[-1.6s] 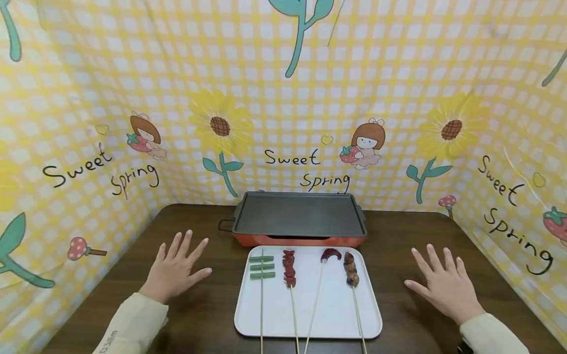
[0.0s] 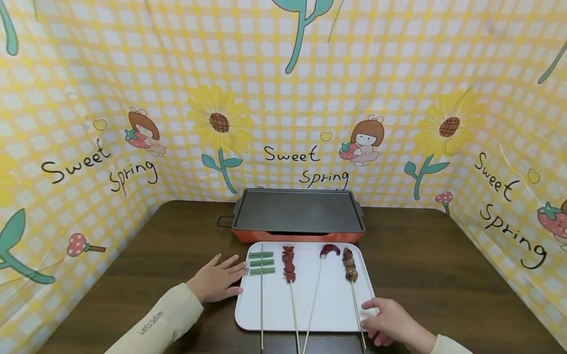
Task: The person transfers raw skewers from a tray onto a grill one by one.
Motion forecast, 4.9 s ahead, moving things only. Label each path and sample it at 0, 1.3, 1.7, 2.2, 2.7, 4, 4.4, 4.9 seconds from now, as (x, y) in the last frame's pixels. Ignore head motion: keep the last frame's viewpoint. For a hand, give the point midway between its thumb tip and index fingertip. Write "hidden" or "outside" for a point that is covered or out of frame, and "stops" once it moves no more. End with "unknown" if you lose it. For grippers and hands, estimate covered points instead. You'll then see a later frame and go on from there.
brown meat skewer: (350, 267) (346, 264) (341, 256) (342, 228) (347, 211) (344, 200) stops
right hand: (350, 316) (352, 335) (351, 325) (346, 288) (341, 263) (331, 235) stops

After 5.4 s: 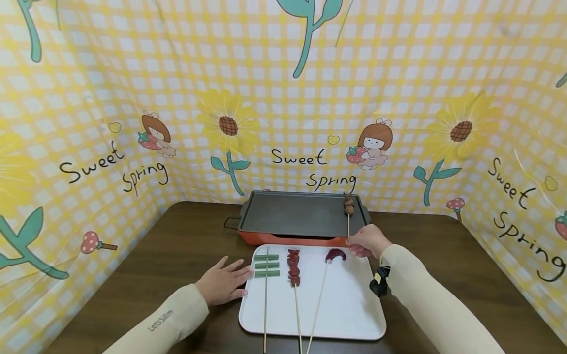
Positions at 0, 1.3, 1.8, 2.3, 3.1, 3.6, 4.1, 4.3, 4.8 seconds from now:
curved octopus tentacle skewer: (330, 257) (330, 257) (331, 254) (329, 256) (316, 239) (313, 213) (322, 205) (325, 204) (330, 192)

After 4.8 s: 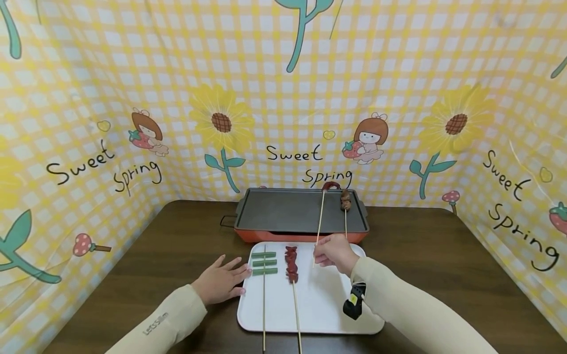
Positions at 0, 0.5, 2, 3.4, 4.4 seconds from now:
red meat skewer: (291, 266) (291, 266) (291, 266) (284, 266) (285, 230)
right hand: (304, 249) (303, 243) (292, 329) (282, 339) (279, 299)

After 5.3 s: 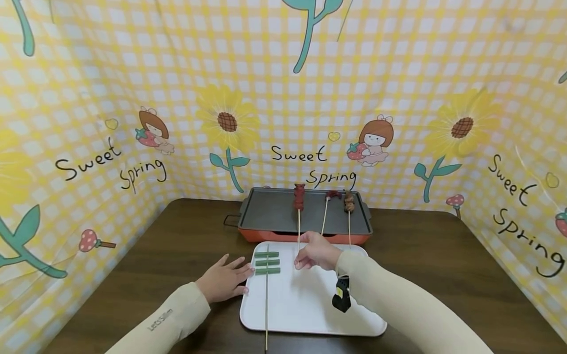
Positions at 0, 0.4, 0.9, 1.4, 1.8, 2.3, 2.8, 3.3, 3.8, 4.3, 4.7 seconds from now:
right hand: (288, 248) (291, 241) (291, 242) (293, 242) (297, 242) (293, 261) (296, 281) (296, 317) (280, 342) (265, 349) (261, 345)

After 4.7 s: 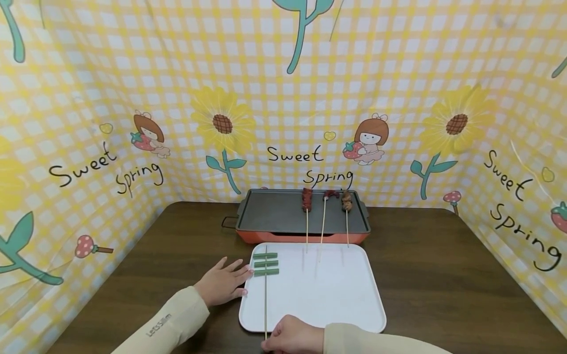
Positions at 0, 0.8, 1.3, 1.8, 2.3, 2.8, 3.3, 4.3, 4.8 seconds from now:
green vegetable skewer: (266, 265) (266, 266) (265, 263) (260, 252) (262, 232) (270, 220) (275, 213) (282, 196) (282, 199)
right hand: (260, 347) (251, 346) (250, 334) (250, 333) (249, 310) (255, 286) (258, 270) (265, 240) (264, 241)

